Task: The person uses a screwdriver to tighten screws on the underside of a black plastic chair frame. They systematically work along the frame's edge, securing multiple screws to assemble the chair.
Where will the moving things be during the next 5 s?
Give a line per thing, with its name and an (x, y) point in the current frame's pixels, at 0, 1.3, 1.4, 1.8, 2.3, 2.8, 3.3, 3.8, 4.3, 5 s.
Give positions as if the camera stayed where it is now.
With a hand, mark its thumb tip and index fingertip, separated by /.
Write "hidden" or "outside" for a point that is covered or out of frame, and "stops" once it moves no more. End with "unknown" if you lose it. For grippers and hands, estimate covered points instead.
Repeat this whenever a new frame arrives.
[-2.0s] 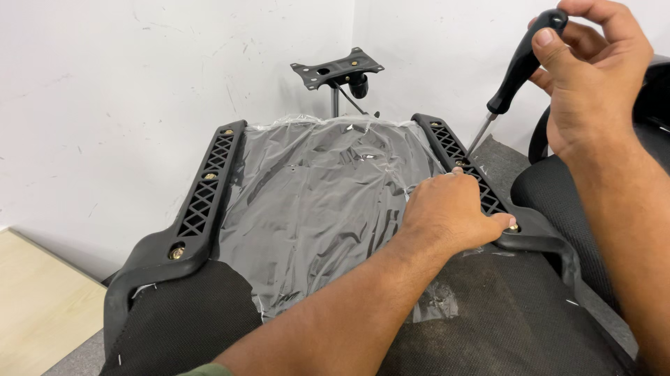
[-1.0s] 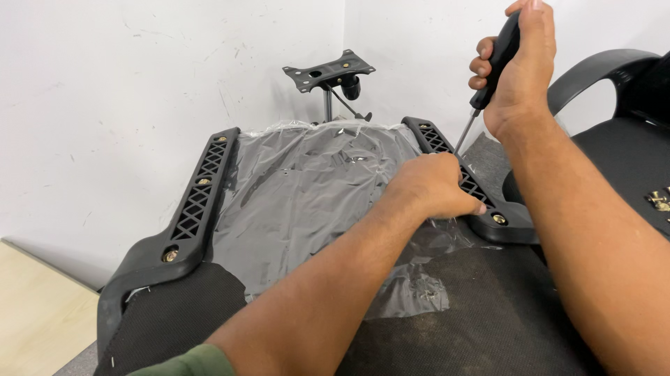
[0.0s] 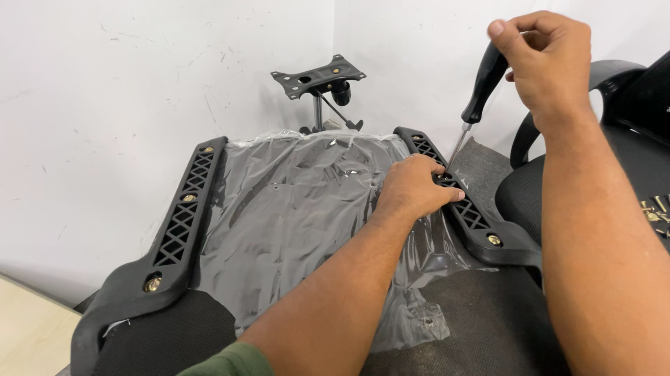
right hand: (492, 29)/(499, 38) (498, 27)/(502, 28) (503, 26)/(502, 24) (485, 27)/(483, 27) (488, 24)/(486, 24) (482, 30)/(483, 30) (485, 22)/(484, 30) (473, 33)/(471, 30) (472, 36)/(473, 28) (476, 37)/(467, 22)

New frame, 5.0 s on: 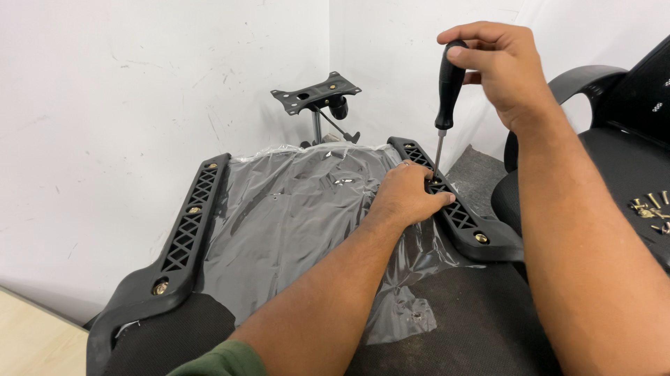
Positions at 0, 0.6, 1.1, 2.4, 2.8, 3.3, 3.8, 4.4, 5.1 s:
black-handled screwdriver: (446, 109) (445, 111) (440, 111) (454, 109) (450, 110) (446, 111) (453, 109) (462, 108) (463, 106)
right hand: (449, 52)/(440, 40) (456, 49)/(444, 37) (436, 67)/(427, 41) (455, 48)/(453, 45) (465, 43)/(453, 40) (463, 42)/(445, 44) (474, 32)/(453, 39) (476, 31)/(469, 41) (495, 36)/(473, 36)

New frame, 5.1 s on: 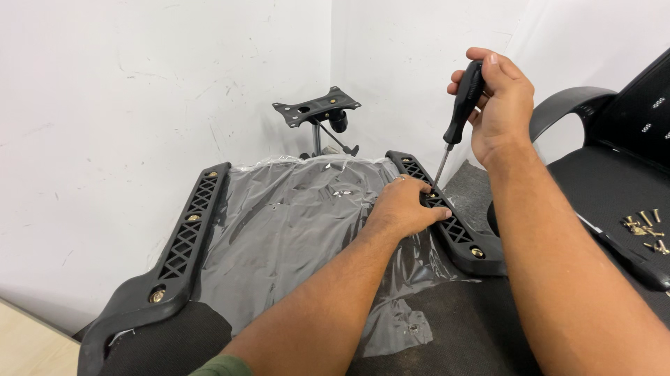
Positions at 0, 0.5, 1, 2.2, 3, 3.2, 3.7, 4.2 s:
right hand: (488, 58)/(467, 57) (481, 57)/(459, 56) (491, 56)/(467, 52) (484, 55)/(464, 56) (497, 47)/(467, 59) (502, 47)/(472, 50) stops

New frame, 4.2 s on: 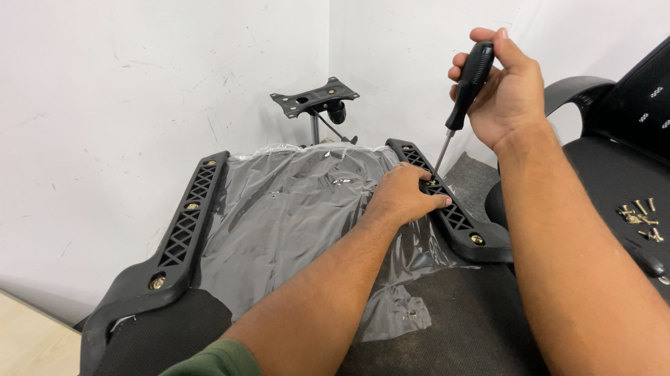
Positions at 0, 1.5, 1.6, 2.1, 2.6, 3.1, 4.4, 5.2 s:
right hand: (506, 31)/(473, 37) (516, 26)/(476, 42) (522, 25)/(476, 46) (508, 30)/(468, 43) (501, 33)/(472, 42) (510, 31)/(484, 42) (508, 25)/(474, 36) (493, 30)/(467, 37)

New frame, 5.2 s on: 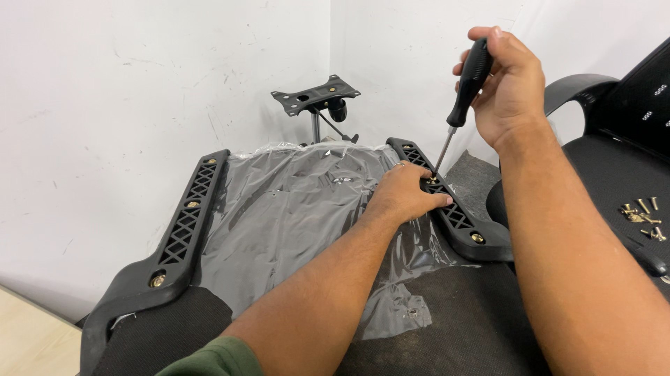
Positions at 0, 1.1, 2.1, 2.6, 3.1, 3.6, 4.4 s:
right hand: (495, 28)/(469, 35) (511, 26)/(477, 36) (508, 32)/(476, 37) (483, 35)/(475, 37) (492, 32)/(482, 35) (492, 32)/(479, 33) (488, 29)/(462, 36)

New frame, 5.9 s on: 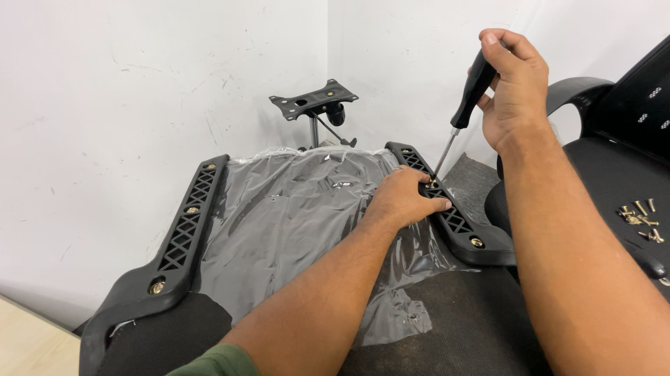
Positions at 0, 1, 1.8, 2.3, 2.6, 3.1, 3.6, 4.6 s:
black-handled screwdriver: (465, 109) (463, 110) (466, 107) (479, 104) (499, 108) (513, 105) (526, 119) (584, 161)
brass screw: (431, 183) (432, 182) (431, 181) (435, 179) (447, 177) (465, 142) (487, 101) (519, 136)
left hand: (449, 207)/(425, 179) (449, 208)/(426, 180) (449, 206)/(426, 167) (444, 190)/(438, 167) (435, 181)/(447, 172) (443, 180)/(434, 169) (483, 90)/(481, 98) (494, 244)/(485, 224)
right hand: (491, 33)/(481, 39) (500, 34)/(476, 46) (522, 36)/(477, 46) (540, 30)/(500, 38) (565, 35)/(523, 43) (581, 26)/(539, 37) (523, 43)/(517, 58) (527, 140)/(526, 134)

